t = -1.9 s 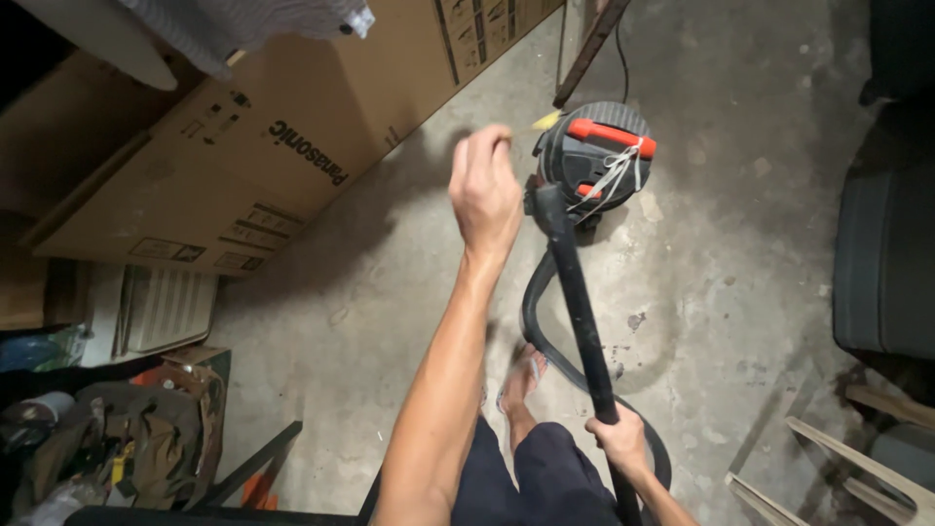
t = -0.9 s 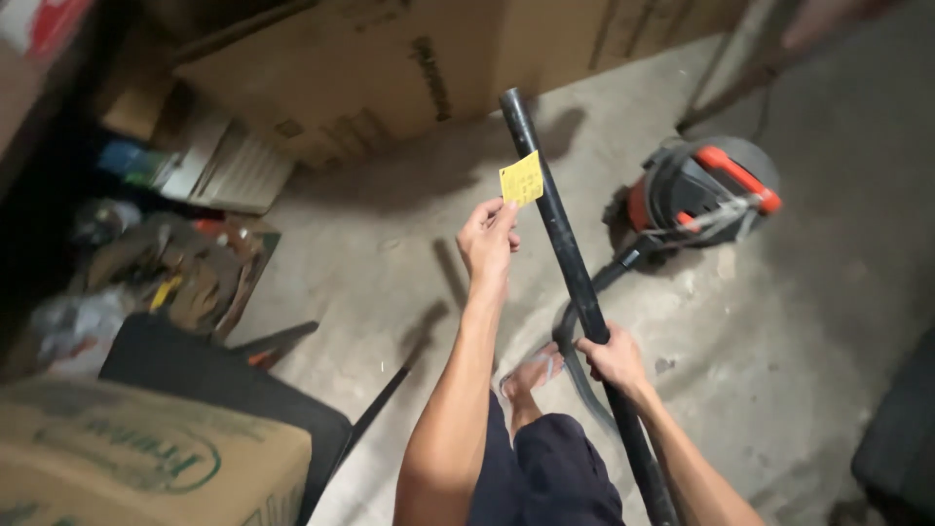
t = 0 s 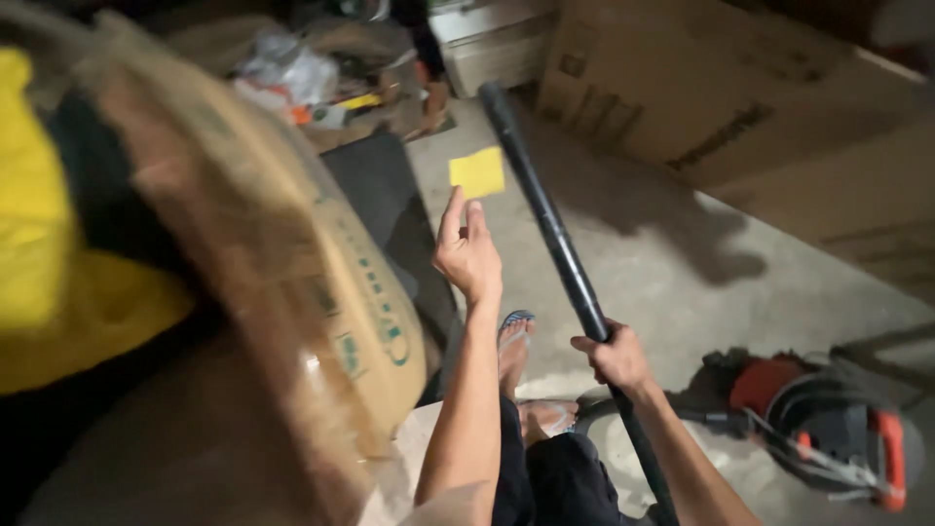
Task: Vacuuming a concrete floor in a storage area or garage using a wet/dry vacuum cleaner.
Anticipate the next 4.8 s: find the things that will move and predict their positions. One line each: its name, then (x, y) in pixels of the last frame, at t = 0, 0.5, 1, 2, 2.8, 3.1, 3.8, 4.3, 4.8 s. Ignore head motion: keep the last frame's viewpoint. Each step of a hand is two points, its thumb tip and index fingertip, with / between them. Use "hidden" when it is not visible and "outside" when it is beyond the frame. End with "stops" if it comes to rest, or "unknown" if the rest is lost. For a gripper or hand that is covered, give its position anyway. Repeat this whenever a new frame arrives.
yellow paper tag: (476, 172) (374, 188) (384, 182) stops
black vacuum wand with hose: (568, 267) (565, 270) (618, 281) (741, 413) (766, 434) (759, 429) (821, 418) (891, 359) outside
left hand: (476, 208)/(457, 190) (431, 215)/(374, 205) (615, 251)/(579, 215) (738, 426)/(715, 424) (743, 439)/(732, 433) (740, 430)/(727, 429) (796, 416)/(786, 416) (868, 365)/(856, 362) (924, 396)/(919, 359)
right hand: (575, 341)/(589, 344) (565, 325)/(579, 331) (606, 346)/(619, 356) outside outside outside (722, 475)/(721, 473) (779, 378)/(774, 391) (841, 395)/(836, 403)

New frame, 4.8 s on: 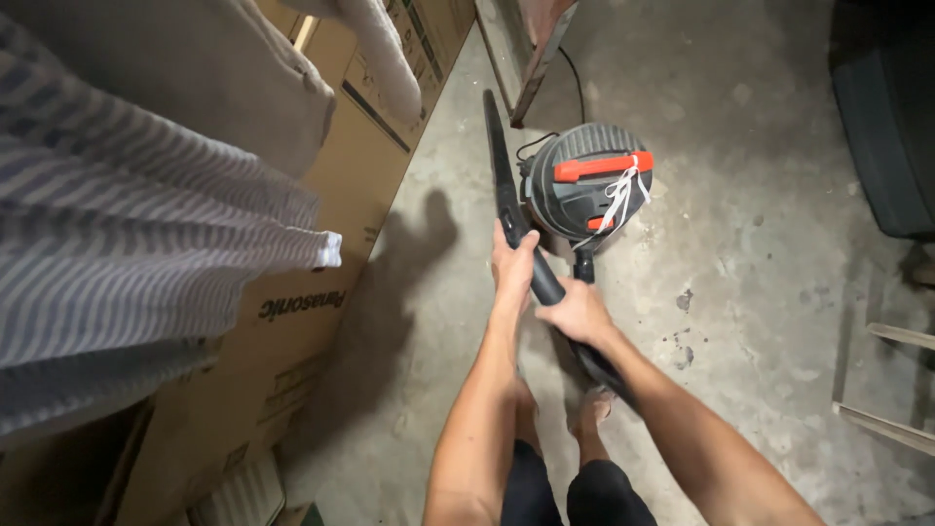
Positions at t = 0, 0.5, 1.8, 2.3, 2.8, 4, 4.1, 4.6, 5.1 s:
black vacuum wand with hose: (507, 197) (485, 207) (457, 363) (549, 449) (640, 357) (679, 372) (686, 365) (766, 264) (802, 199)
red and gray vacuum canister: (587, 183) (587, 183) (587, 183) (587, 183) (587, 183) (575, 177) (576, 178) (599, 148) (629, 82)
left hand: (535, 236)/(502, 214) (518, 248)/(477, 230) (500, 396)/(485, 398) (606, 465)/(561, 470) (779, 402)/(716, 421) (804, 344)/(766, 386) (810, 332)/(770, 373) (889, 234)/(828, 274) outside/(883, 210)
right hand: (540, 312)/(550, 297) (508, 318)/(525, 299) (645, 322)/(651, 318) (644, 346)/(659, 344) (642, 347)/(652, 353) (592, 154)/(586, 143) (591, 153)/(589, 145) (614, 120)/(608, 108) (644, 43)/(630, 28)

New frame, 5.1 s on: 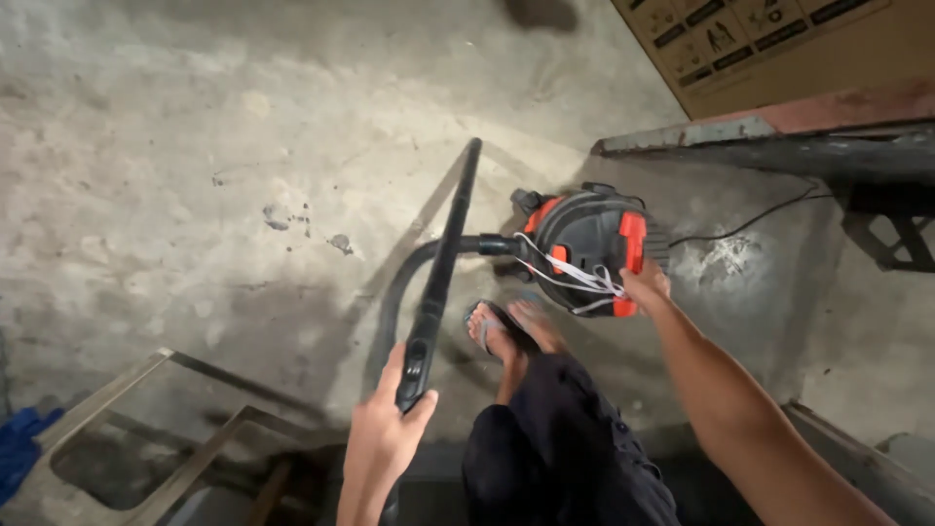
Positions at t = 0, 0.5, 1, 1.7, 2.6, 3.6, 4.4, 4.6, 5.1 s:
black vacuum wand with hose: (443, 270) (451, 306) (582, 334) (651, 314) (620, 333) (600, 141) (496, 292) (501, 330) (595, 325)
red and gray vacuum canister: (590, 253) (684, 274) (770, 282) (787, 279) stops
left hand: (432, 393)/(398, 340) (478, 407)/(425, 374) (633, 414)/(570, 391) (723, 392)/(670, 375) (682, 365)/(617, 344) (642, 184)/(589, 158) (536, 312)/(530, 306) (539, 334)/(534, 335) (632, 326)/(620, 328)
right hand: (624, 269)/(643, 265) (716, 295)/(730, 288) (818, 308)/(827, 302) (712, 414)/(688, 405) (699, 449)/(694, 412) (618, 286)/(629, 266) (632, 407)/(624, 354) (657, 415)/(642, 381) (747, 423)/(737, 392)

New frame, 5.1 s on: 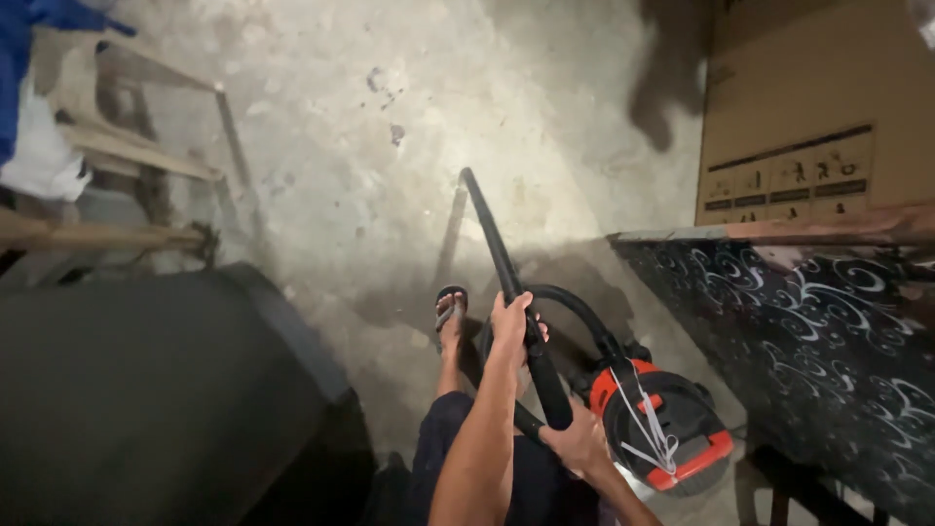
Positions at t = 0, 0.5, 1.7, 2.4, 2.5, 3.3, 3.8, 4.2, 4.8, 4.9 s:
black vacuum wand with hose: (505, 273) (444, 319) (337, 387) (370, 430) (383, 435) (430, 493) (457, 511) (474, 509) outside outside
left hand: (528, 294)/(519, 294) (468, 324)/(462, 326) (362, 387)/(352, 382) (398, 436)/(380, 429) (411, 447)/(392, 440) (459, 495)/(441, 488) (479, 500)/(457, 500) (491, 502)/(471, 503) outside/(499, 525) outside/(495, 524)
right hand: (541, 426)/(554, 409) (526, 444)/(527, 413) (444, 490)/(444, 455) outside/(471, 498) outside/(491, 509) outside outside outside outside outside

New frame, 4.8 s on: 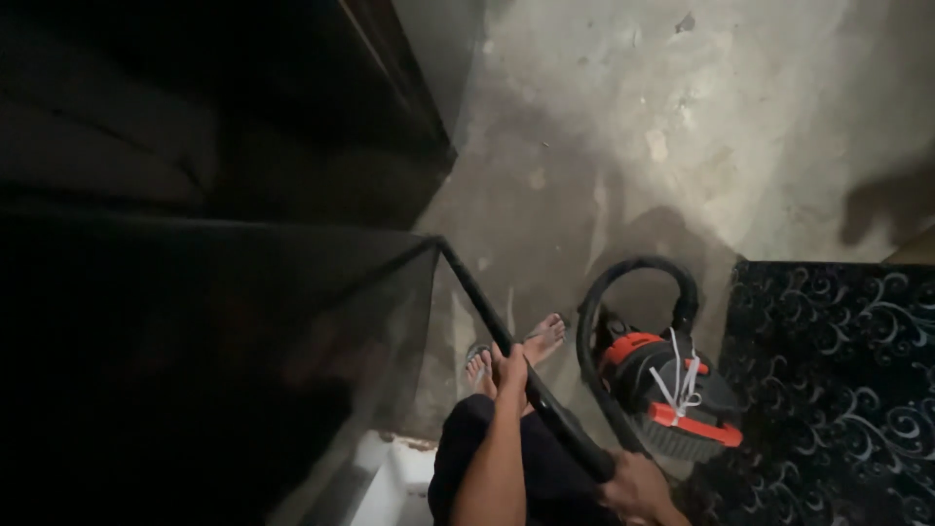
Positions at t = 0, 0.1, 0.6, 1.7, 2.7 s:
black vacuum wand with hose: (501, 336) (497, 334) (533, 293) (540, 227) (605, 255)
left hand: (525, 336)/(499, 329) (524, 334)/(498, 326) (551, 307)/(523, 293) (556, 246)/(531, 233) (603, 286)/(588, 262)
right hand: (600, 484)/(598, 460) (594, 486)/(590, 460) (574, 435)/(580, 420) (567, 368)/(575, 348) (544, 381)/(556, 375)

